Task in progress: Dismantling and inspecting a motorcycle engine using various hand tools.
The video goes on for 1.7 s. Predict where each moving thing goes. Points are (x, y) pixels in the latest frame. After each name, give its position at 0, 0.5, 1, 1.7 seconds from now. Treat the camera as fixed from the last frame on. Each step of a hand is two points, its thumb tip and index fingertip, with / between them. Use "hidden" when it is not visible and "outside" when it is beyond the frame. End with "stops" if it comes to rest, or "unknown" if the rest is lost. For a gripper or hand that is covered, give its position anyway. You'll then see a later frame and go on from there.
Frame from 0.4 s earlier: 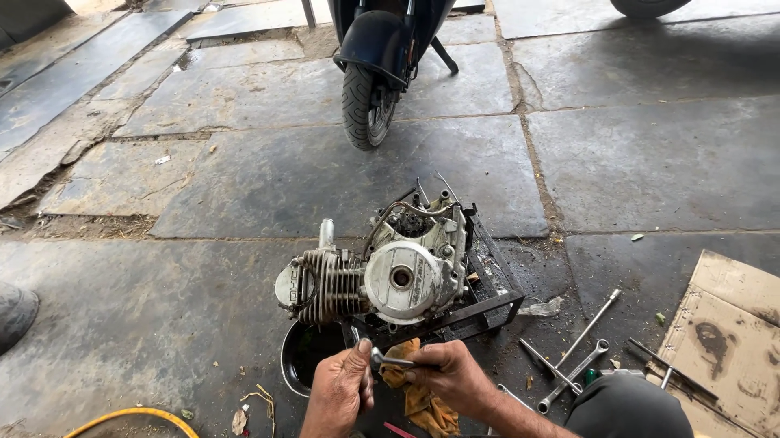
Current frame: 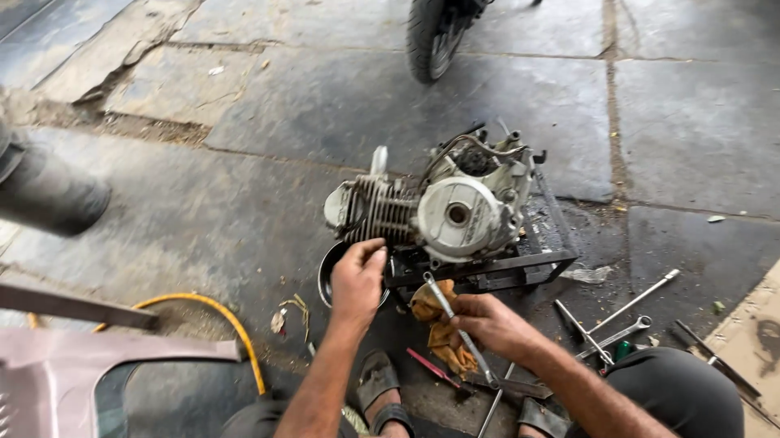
silver ring spanner: (459, 327) (437, 296) stops
left hand: (379, 252)/(382, 244) (416, 240)/(418, 240) (422, 242)/(419, 240) (421, 244)/(420, 244)
right hand: (448, 318)/(438, 318) (434, 284)/(427, 290) (396, 285)/(384, 285) (430, 292)/(424, 295)

